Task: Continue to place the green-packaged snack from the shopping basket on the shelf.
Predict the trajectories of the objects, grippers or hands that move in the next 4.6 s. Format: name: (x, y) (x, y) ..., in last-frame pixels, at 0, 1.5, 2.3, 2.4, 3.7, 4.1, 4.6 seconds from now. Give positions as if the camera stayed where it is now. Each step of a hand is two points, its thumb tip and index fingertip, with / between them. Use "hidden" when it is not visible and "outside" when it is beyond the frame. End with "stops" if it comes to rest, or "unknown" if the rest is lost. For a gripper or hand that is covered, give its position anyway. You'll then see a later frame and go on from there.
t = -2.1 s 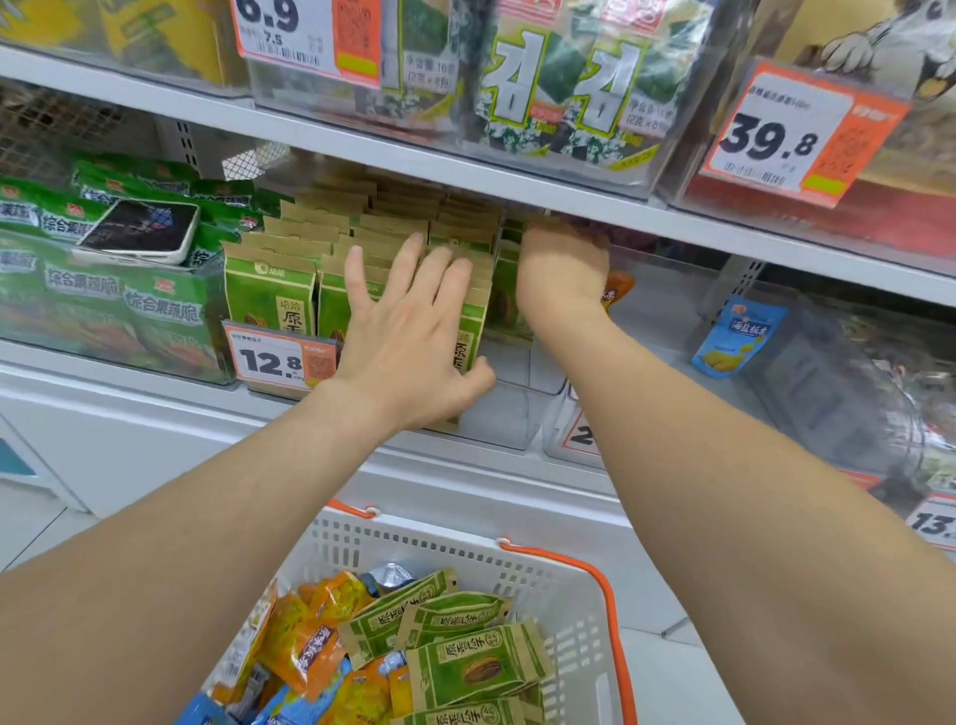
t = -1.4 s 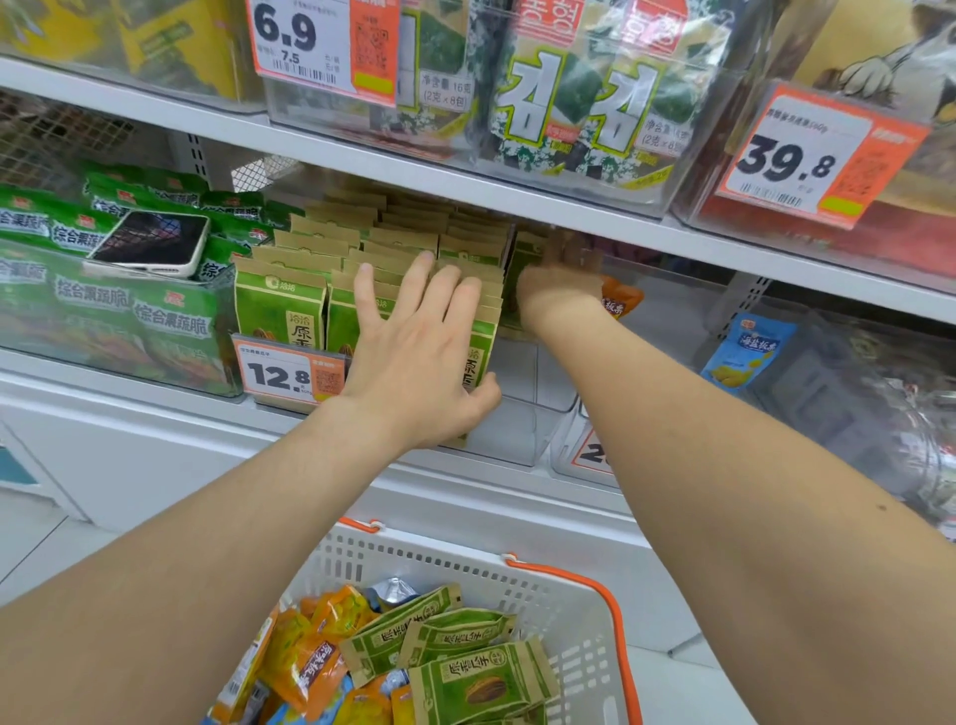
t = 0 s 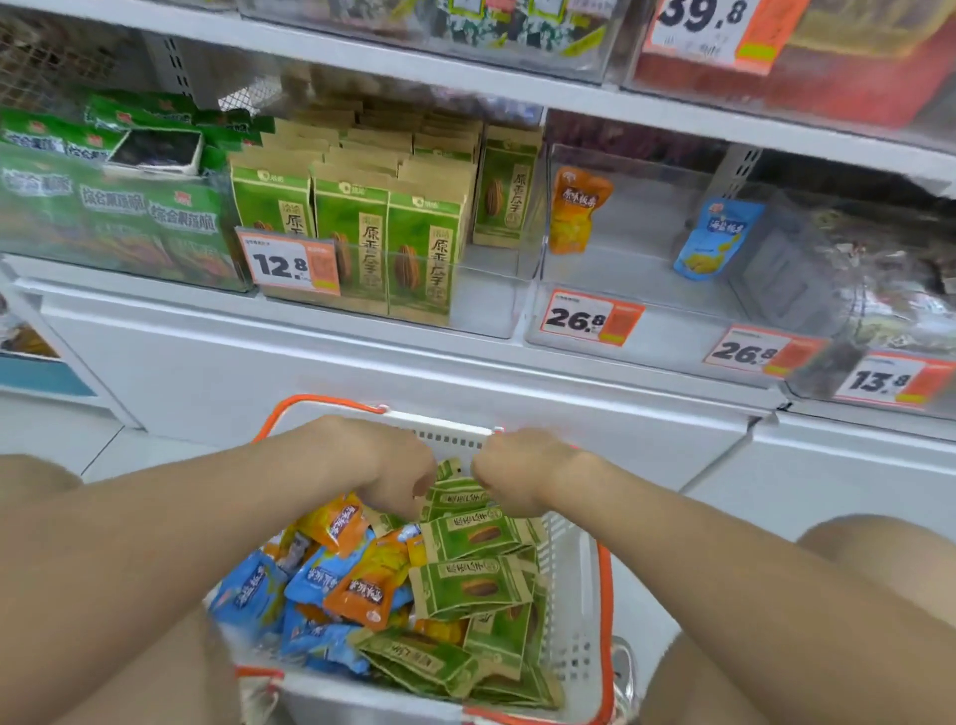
green sunflower seed packet: (456, 493) (462, 425) (513, 241) (527, 210) (490, 198) (505, 185) (502, 182)
left hand: (422, 511)/(411, 494) (468, 484)/(464, 403) (483, 290)/(442, 241) (472, 273)/(438, 231) (460, 242)/(429, 167) (456, 246)/(430, 169) (423, 249)/(423, 204)
right hand: (500, 480)/(504, 485) (495, 400)/(477, 421) (541, 230)/(550, 187) (559, 206)/(562, 162) (526, 171)/(513, 164) (508, 241)/(503, 216) (505, 228)/(504, 222)

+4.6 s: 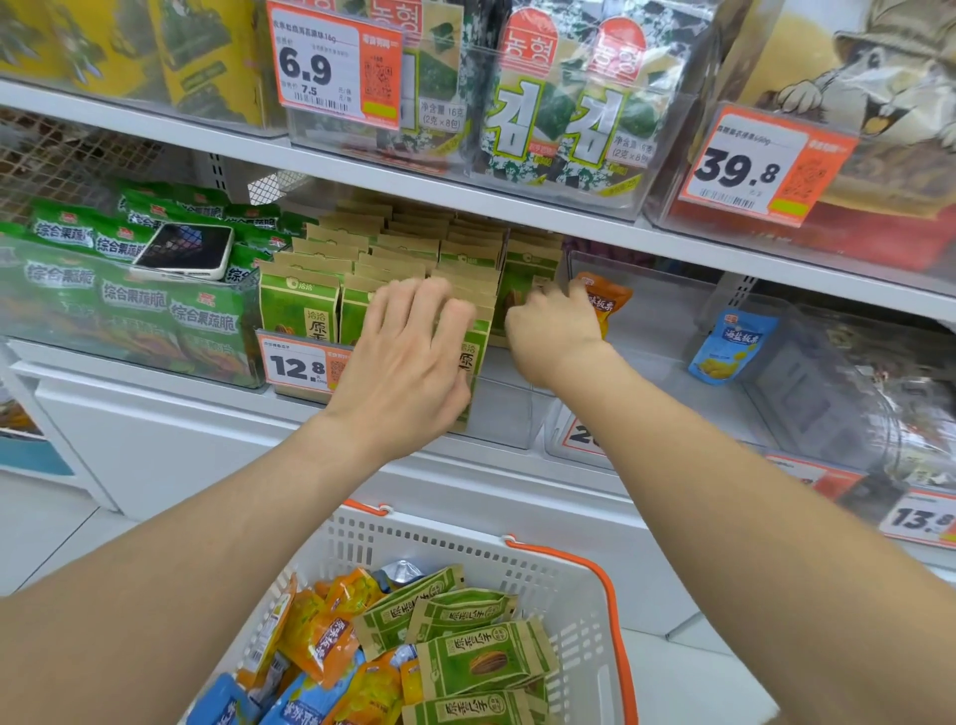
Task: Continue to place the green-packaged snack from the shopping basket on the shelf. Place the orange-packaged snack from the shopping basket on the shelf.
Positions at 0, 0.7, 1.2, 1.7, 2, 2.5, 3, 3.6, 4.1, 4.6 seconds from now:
orange snack pouch: hidden hidden hidden hidden (417, 559) (474, 467) (582, 341) (605, 362) (583, 331) (589, 331)
left hand: (449, 367)/(452, 323) (329, 675)/(306, 653) (360, 616)/(355, 608) (337, 607)/(362, 576) (439, 577)/(430, 547) (479, 460)/(473, 435) (544, 351)/(534, 328) (599, 365)/(564, 348) (580, 366)/(557, 357) (582, 364)/(557, 358)
right hand: (528, 338)/(526, 329) (433, 624)/(424, 621) outside (400, 622)/(394, 637) (434, 528)/(441, 536) (527, 454)/(506, 451) (596, 353)/(603, 317) (620, 361)/(619, 330) (607, 328)/(606, 291) (596, 357)/(601, 363)

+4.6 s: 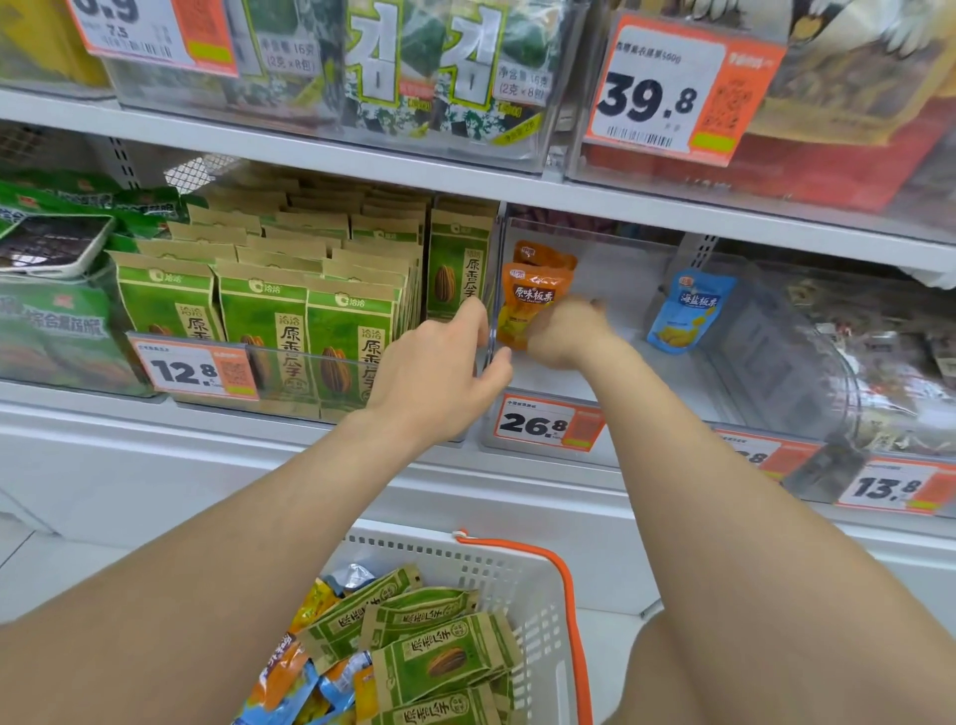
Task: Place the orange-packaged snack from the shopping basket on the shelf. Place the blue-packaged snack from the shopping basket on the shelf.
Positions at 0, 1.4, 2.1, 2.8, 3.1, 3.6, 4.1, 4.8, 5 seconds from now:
blue snack pouch: outside outside outside outside outside (409, 564) (428, 518) (650, 330) (688, 324)
left hand: (505, 344)/(477, 339) (385, 553)/(387, 544) outside outside outside (396, 613)/(381, 532) (395, 525)/(408, 523) (663, 344)/(650, 321) (693, 344)/(672, 322)
right hand: (537, 334)/(545, 340) (451, 539)/(459, 560) (406, 720)/(385, 707) (403, 709)/(393, 707) (429, 688)/(413, 677) (408, 600)/(415, 566) (425, 560)/(429, 504) (631, 375)/(681, 387) (756, 362)/(750, 344)

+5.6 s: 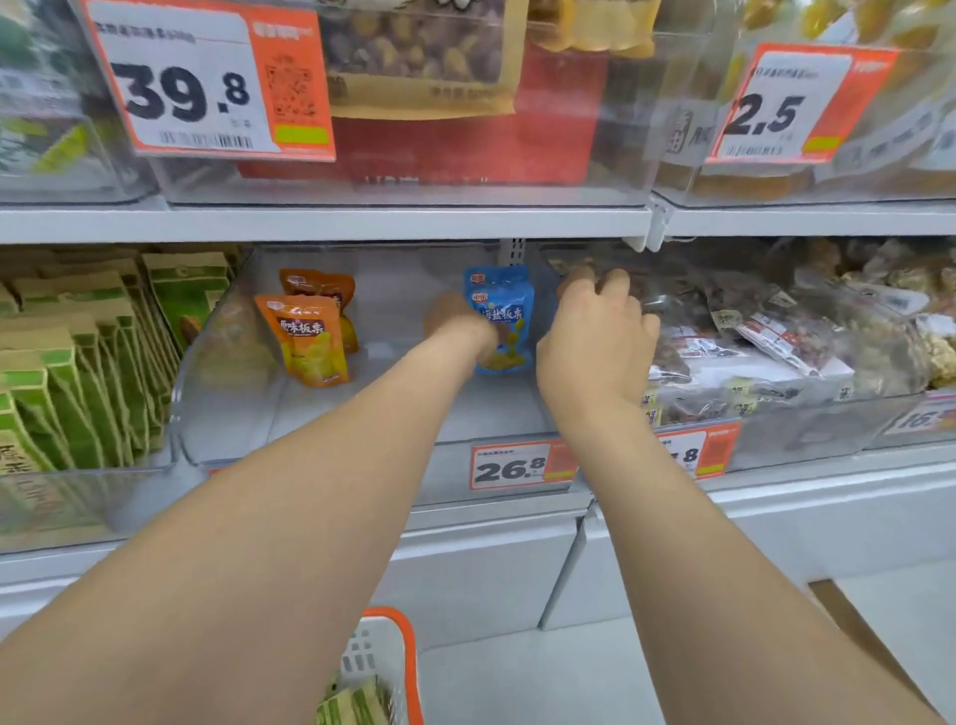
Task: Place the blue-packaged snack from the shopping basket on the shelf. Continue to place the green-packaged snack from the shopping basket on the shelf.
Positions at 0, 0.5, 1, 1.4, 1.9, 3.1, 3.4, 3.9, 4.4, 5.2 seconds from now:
green sunflower seed packet: outside outside outside outside outside (266, 713) (230, 648) (138, 541) (84, 348) (189, 347)
left hand: (501, 333)/(485, 324) (502, 318)/(477, 313) (457, 316)/(438, 300) (286, 472)/(276, 467) outside outside/(178, 667) (98, 661)/(168, 653) outside/(37, 524) (13, 423)/outside (53, 409)/outside
right hand: (575, 327)/(585, 286) (576, 334)/(581, 294) (518, 349)/(510, 321) (323, 492)/(332, 472) outside outside/(197, 714) (188, 700)/(181, 665) (39, 566)/(30, 512) (53, 345)/outside (173, 337)/(178, 292)

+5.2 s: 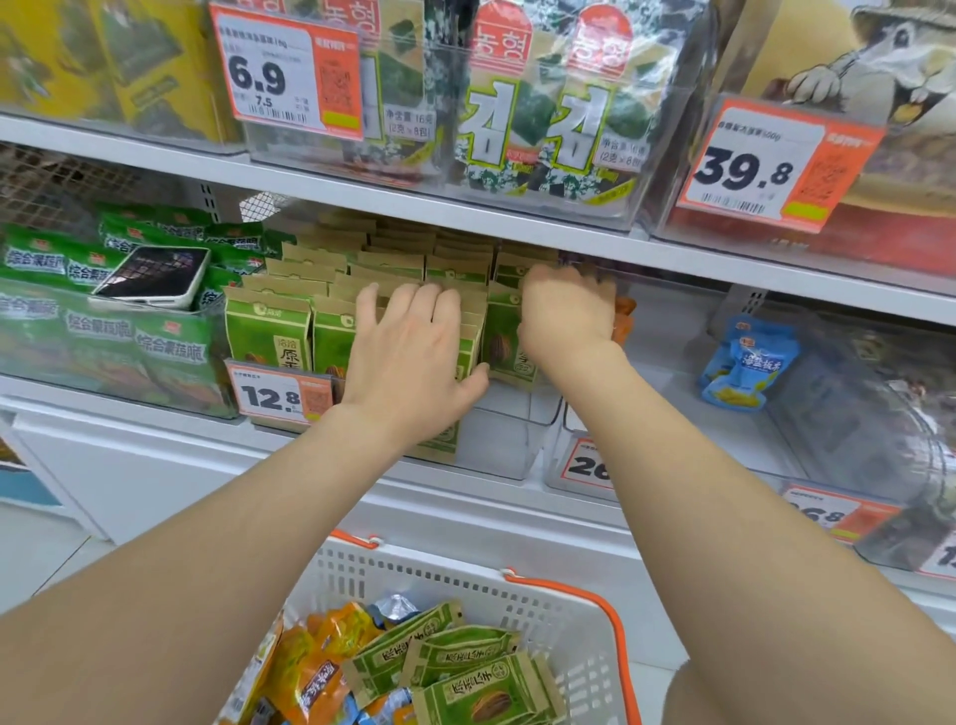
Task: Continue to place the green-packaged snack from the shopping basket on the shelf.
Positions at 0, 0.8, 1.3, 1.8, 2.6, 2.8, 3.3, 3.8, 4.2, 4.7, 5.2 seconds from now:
green sunflower seed packet: (508, 332) (516, 312) (517, 305) (524, 355) (524, 355) (524, 355) (524, 355) (524, 355) (524, 355) (524, 355) hidden
green sunflower seed packet: outside outside outside outside outside outside outside (495, 621) (495, 586) (583, 317) (520, 341)
left hand: (483, 361)/(444, 307) (484, 377)/(451, 308) (471, 392)/(459, 304) (488, 464)/(466, 460) outside/(441, 724) outside/(440, 722) (397, 699)/(426, 685) (465, 557)/(485, 530) (472, 497)/(509, 479) (436, 382)/(473, 339) (420, 396)/(447, 299)
right hand: (536, 325)/(545, 291) (518, 356)/(516, 345) (504, 375)/(500, 340) (540, 423)/(538, 414) outside outside outside/(456, 723) (524, 556)/(523, 554) (520, 522)/(543, 497) (616, 332)/(631, 270) (542, 330)/(540, 294)

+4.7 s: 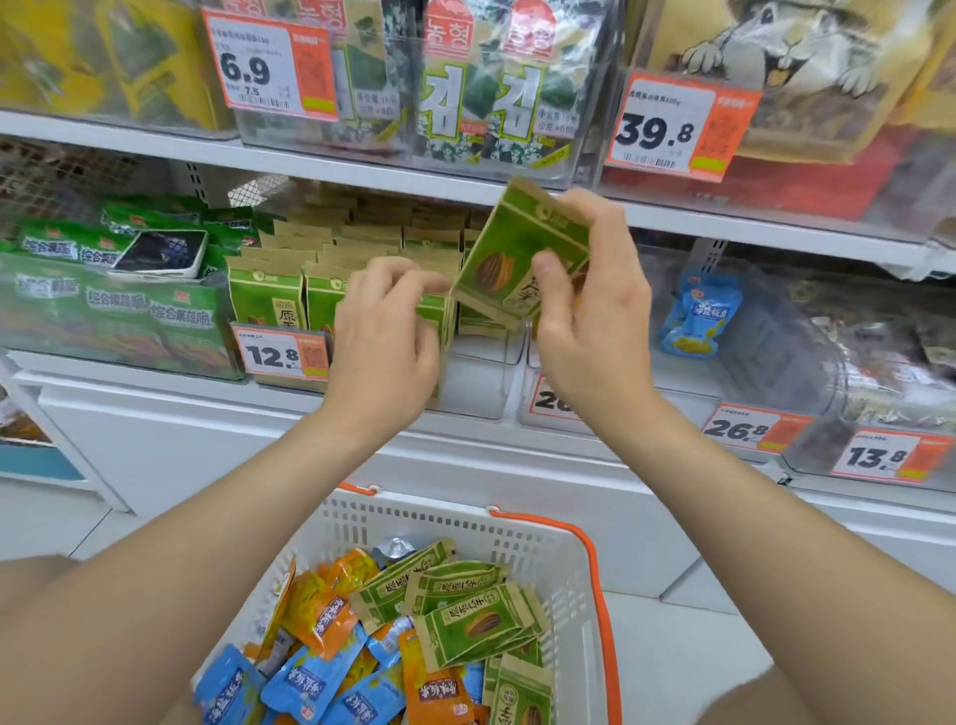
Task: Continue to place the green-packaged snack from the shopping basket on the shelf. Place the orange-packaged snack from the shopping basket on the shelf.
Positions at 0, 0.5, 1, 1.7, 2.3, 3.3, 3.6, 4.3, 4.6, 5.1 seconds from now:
green sunflower seed packet: (521, 254) (486, 294) (471, 295) (484, 285) stops
orange snack pouch: (275, 613) (275, 613) (275, 613) (275, 613) (275, 613) (296, 578) (320, 593) (460, 449) (478, 428) (581, 288)
left hand: (412, 324)/(441, 287) (401, 344)/(420, 258) (390, 346)/(421, 261) (391, 365)/(417, 278) (394, 443)/(383, 439) (262, 649)/(279, 625) (305, 603)/(300, 597) (448, 428)/(464, 429) (454, 392)/(477, 409) (506, 342)/(515, 296)
right hand: (551, 268)/(558, 215) (506, 284)/(502, 253) (506, 284)/(492, 249) (490, 345)/(480, 303) (461, 357)/(465, 342) (396, 593)/(393, 600) (406, 588)/(404, 593) (476, 424)/(477, 416) (491, 401)/(494, 401) (607, 275)/(608, 266)

